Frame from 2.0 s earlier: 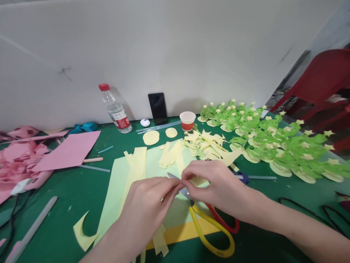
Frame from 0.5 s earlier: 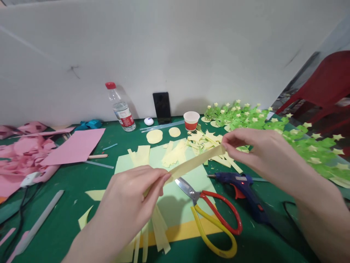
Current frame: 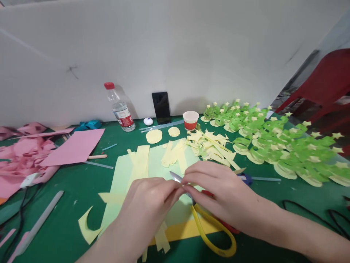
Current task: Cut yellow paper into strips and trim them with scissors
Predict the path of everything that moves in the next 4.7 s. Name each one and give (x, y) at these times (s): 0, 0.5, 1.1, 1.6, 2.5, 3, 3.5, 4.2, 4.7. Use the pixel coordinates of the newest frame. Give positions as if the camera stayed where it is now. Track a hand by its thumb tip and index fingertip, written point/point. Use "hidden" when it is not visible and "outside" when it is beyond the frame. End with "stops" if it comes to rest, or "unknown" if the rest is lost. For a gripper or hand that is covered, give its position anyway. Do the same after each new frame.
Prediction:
long folded yellow paper strip: (114, 199) (181, 181) (177, 154) (190, 173) (185, 185) (176, 177) (181, 146) (195, 174) (194, 191)
left hand: (181, 182)/(176, 198) (177, 185)/(164, 198) (161, 163)/(155, 186) (197, 183)/(193, 171) (189, 179)/(189, 175) (174, 179)/(169, 192) (104, 173)/(103, 167) (193, 189)/(192, 170) (188, 188)/(193, 186)
right hand: (186, 186)/(181, 192) (202, 172)/(203, 181) (207, 153)/(206, 152) (189, 166)/(190, 172) (188, 172)/(189, 173) (223, 132)/(230, 140) (244, 108)/(252, 118) (191, 188)/(197, 207) (203, 188)/(193, 195)

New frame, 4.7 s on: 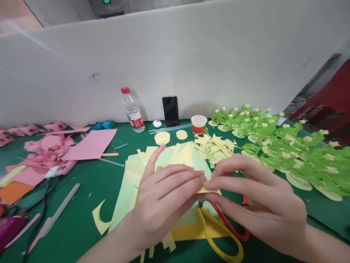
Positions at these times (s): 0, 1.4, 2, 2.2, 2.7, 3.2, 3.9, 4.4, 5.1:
long folded yellow paper strip: (205, 188) (200, 150) (246, 153) (278, 165) (276, 189) (273, 187) (275, 181) (220, 170) (197, 139)
left hand: (198, 187)/(203, 184) (172, 162)/(175, 166) (164, 157)/(164, 162) (181, 166)/(182, 158) (182, 164)/(186, 170) (196, 178)/(200, 176) (168, 149)/(171, 147) (180, 171)/(187, 175) (147, 154)/(151, 156)
right hand: (212, 186)/(204, 190) (250, 130)/(240, 112) (227, 148)/(224, 154) (214, 163)/(212, 169) (210, 171)/(205, 181) (206, 172)/(203, 182) (212, 164)/(209, 175) (207, 164)/(204, 170) (267, 110)/(262, 117)

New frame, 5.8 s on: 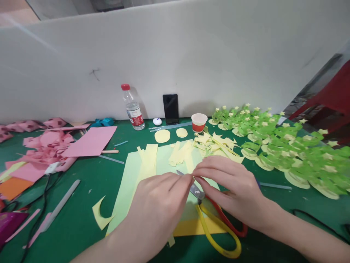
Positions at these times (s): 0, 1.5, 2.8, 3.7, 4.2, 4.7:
long folded yellow paper strip: (194, 178) (212, 114) (204, 170) (203, 174) (226, 179) (121, 155)
left hand: (186, 186)/(190, 190) (148, 153)/(153, 157) (211, 188)/(214, 183) (203, 183)/(193, 198) (199, 242)/(180, 250) (189, 173)/(188, 169)
right hand: (199, 176)/(192, 179) (258, 115)/(247, 115) (196, 170)/(197, 168) (204, 146)/(203, 151) (242, 114)/(253, 125) (210, 145)/(215, 142)

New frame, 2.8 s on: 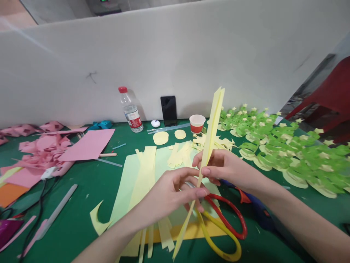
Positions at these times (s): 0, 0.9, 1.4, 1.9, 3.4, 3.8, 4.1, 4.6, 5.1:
long folded yellow paper strip: (202, 172) (202, 176) (224, 181) (118, 159) hidden (211, 156) (163, 153) (160, 166) (163, 165)
left hand: (209, 191)/(212, 186) (202, 185)/(192, 201) (199, 247)/(180, 255) (188, 176)/(187, 171) (194, 190)/(202, 193) (162, 167)/(165, 169) (81, 133)/(90, 133) (126, 151)/(127, 148) (175, 168)/(176, 163)
right hand: (194, 173)/(195, 170) (202, 149)/(201, 153) (239, 115)/(250, 126) (207, 147)/(212, 144) (206, 194)/(197, 206) unknown

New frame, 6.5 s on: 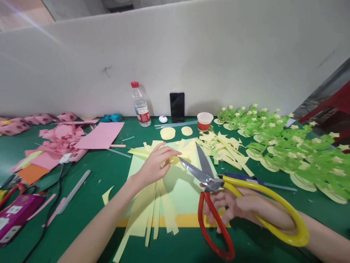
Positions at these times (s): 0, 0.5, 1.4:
long folded yellow paper strip: (167, 159) (166, 165) (177, 170)
red and yellow handled scissors: (218, 189) (221, 182) (224, 190)
left hand: (167, 161)/(181, 158) (177, 169)/(179, 165) (187, 179)/(194, 171)
right hand: (230, 211)/(209, 204) (232, 201)/(215, 195) (237, 214)/(220, 209)

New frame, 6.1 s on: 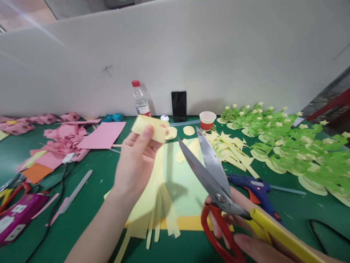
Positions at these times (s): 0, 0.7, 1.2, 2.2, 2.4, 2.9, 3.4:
long folded yellow paper strip: (151, 129) (175, 147) (203, 149) (212, 174) (240, 174) (214, 196) (188, 162)
left hand: (156, 124)/(154, 131) (182, 142)/(180, 143) (198, 183)/(187, 159) (202, 184)/(228, 179) (237, 229)/(260, 223) (198, 154)/(191, 179) (183, 143)/(178, 168)

